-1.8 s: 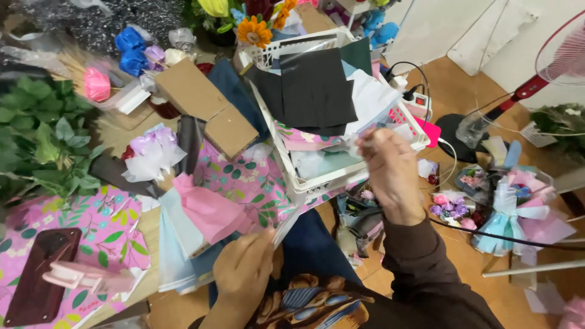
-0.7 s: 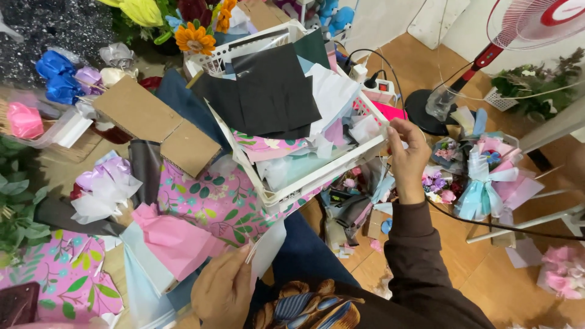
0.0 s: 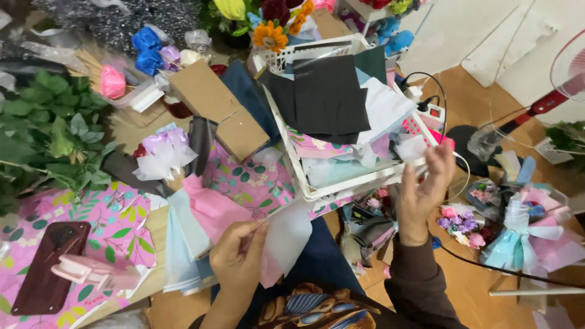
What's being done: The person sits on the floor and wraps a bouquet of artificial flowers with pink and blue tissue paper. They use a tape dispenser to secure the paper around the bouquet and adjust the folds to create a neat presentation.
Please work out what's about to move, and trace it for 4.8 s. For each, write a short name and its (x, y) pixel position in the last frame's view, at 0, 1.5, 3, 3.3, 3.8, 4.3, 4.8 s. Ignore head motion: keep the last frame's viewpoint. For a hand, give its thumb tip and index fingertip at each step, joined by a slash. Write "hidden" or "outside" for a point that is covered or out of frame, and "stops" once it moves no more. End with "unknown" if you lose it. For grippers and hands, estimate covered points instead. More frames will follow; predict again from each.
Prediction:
pink wrapping paper sheet: hidden hidden (382, 67) (358, 104) (355, 97) (347, 111) (346, 106)
translucent pale blue paper sheet: (288, 235) (400, 199) (293, 121) hidden hidden hidden hidden
small lilac paper square: (270, 267) (364, 95) (327, 90) hidden hidden hidden hidden
stack of assorted wrapping papers: (334, 105) (334, 105) (333, 87) (326, 67) (316, 62) (321, 67) (331, 79)
left hand: (263, 227)/(261, 225) (315, 117)/(328, 151) (330, 134)/(341, 104) (315, 119)/(311, 91) (310, 103)/(299, 83) (307, 102)/(302, 83) (315, 108)/(316, 91)
right hand: (412, 163)/(428, 149) (416, 198)/(419, 202) (390, 60)/(390, 59) (387, 57)/(388, 56) (379, 73)/(383, 52) (357, 101)/(362, 85) (351, 92)/(359, 73)

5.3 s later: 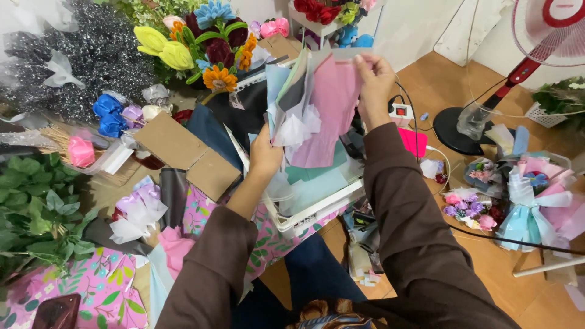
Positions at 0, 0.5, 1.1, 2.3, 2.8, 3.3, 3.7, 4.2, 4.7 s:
wrapped artificial flower bouquet: (153, 238) (153, 238) (153, 238) (153, 238) (153, 238) (153, 238) (153, 238) (169, 254) (192, 233)
pink wrapping paper sheet: (327, 110) (386, 48) (199, 140) outside outside outside outside (160, 328) outside
small lilac paper square: hidden (286, 122) hidden (284, 147) stops
stack of assorted wrapping papers: (290, 102) (293, 119) (300, 135) stops
left hand: (279, 134)/(279, 123) (318, 181)/(297, 120) (134, 170)/(154, 162) outside outside outside outside (139, 300)/(142, 297) (135, 319)/(139, 317)
right hand: (358, 56)/(359, 57) (430, 70)/(435, 71) (282, 225)/(281, 199) outside/(174, 327) (197, 317)/(190, 314) outside outside (159, 260)/(179, 251) (197, 243)/(194, 236)

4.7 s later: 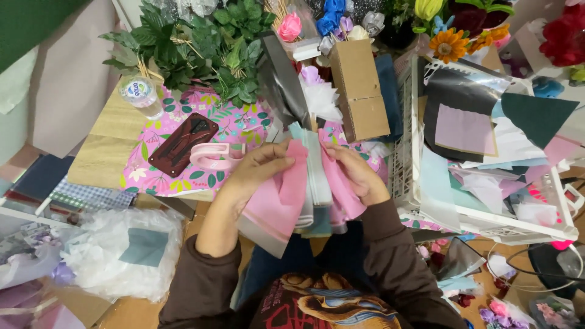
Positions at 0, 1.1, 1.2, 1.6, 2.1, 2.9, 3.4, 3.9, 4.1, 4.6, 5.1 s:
wrapped artificial flower bouquet: (313, 142) (297, 148) (296, 148) (296, 152) (291, 154) (293, 154) (293, 160) (288, 163) (291, 160) (279, 151) (277, 150)
pink wrapping paper sheet: (277, 199) (289, 180) (289, 179) (291, 181) (287, 179) (288, 182) (286, 191) (283, 209) (280, 204) (266, 188) (260, 183)
left hand: (291, 159)/(293, 160) (290, 149)/(286, 146) (289, 150)/(284, 148) (288, 153)/(277, 139) (276, 149)/(272, 147) (286, 148)/(282, 149) (281, 162)/(268, 154) (286, 173)/(241, 153) (278, 166)/(236, 146) (266, 155)/(256, 147) (263, 152)/(252, 138)
right hand: (328, 149)/(322, 143) (288, 143)/(290, 136) (287, 143)/(288, 136) (289, 147)/(284, 143) (282, 157)/(278, 144) (285, 160)/(279, 143) (285, 167)/(276, 153) (279, 183)/(270, 165) (278, 178)/(270, 159) (265, 143)/(260, 136) (239, 141)/(243, 144)

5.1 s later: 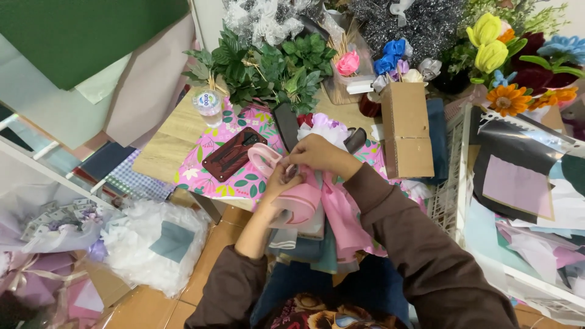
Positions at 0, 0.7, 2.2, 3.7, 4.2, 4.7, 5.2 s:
pink tape dispenser: (266, 162) (260, 170) (288, 145) stops
pink wrapping paper sheet: (298, 203) (307, 212) (309, 212) (313, 200) (313, 202) (311, 197) (316, 197)
left hand: (307, 173)/(297, 158) (318, 177)/(309, 172) (314, 179)/(296, 164) (313, 168)/(306, 166) (312, 172)/(304, 169) (309, 168)/(300, 167) (317, 171)/(303, 169)
right hand: (288, 161)/(290, 164) (271, 171)/(274, 160) (291, 168)/(292, 170) (310, 172)/(310, 175) (303, 163)/(302, 165) (327, 163)/(327, 165) (339, 166)/(338, 169)

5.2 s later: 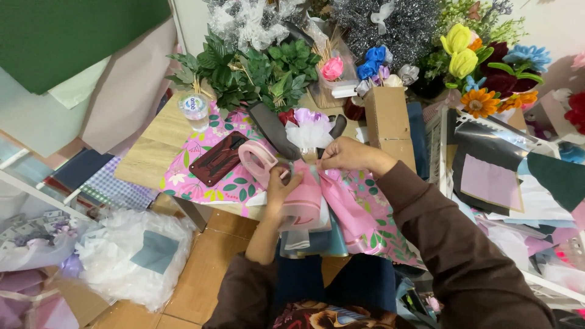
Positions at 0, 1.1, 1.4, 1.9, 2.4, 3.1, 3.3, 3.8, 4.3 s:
wrapped artificial flower bouquet: (311, 169) (303, 172) (298, 179) (304, 188) (305, 184) (306, 183) (307, 185) (307, 194) (299, 197)
pink tape dispenser: (259, 162) (259, 162) (259, 162) (259, 162) (259, 162) (259, 162) (259, 162) (259, 162) (256, 144)
pink wrapping paper sheet: (302, 198) (274, 180) (269, 181) (278, 195) (281, 188) (279, 192) (278, 198) (277, 211) (269, 221)
left hand: (302, 173)/(288, 171) (295, 169)/(285, 166) (284, 169)/(279, 168) (296, 184)/(287, 175) (297, 177)/(287, 175) (293, 174)/(283, 171) (294, 179)/(284, 173) (292, 190)/(288, 181) (289, 200)/(283, 183)
right hand: (324, 166)/(323, 169) (305, 165)/(305, 168) (298, 169)/(297, 172) (301, 172)/(299, 174) (307, 184)/(307, 187) (311, 183)/(314, 188) (315, 187)/(317, 190) (302, 140)/(297, 129) (282, 153)/(268, 154)

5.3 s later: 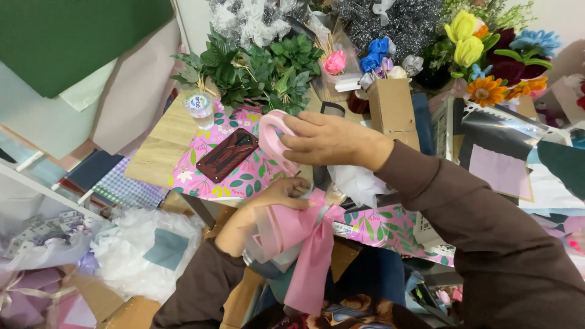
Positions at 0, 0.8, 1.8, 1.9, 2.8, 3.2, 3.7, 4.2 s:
wrapped artificial flower bouquet: (327, 205) (329, 212) (333, 203) (333, 204) (335, 207) (332, 196) (337, 192) (326, 181)
pink tape dispenser: (278, 142) (279, 150) (272, 162) (271, 162) (272, 169) (275, 168) (262, 168) (262, 168)
pink wrapping paper sheet: (286, 227) (287, 241) (303, 242) (303, 244) (299, 245) (298, 224) (317, 232) (316, 221)
left hand: (307, 199)/(312, 183) (308, 215)/(299, 192) (320, 210)/(302, 179) (321, 211)/(304, 184) (321, 215)/(313, 189) (315, 203)/(305, 188) (327, 200)/(313, 188) (323, 192)/(306, 181)
right hand: (286, 144)/(285, 149) (289, 146)/(286, 154) (277, 166)/(277, 168) (274, 167)/(276, 168) (270, 166)/(273, 168) (274, 150)/(254, 158) (309, 175)/(315, 178) (297, 169)/(302, 173)

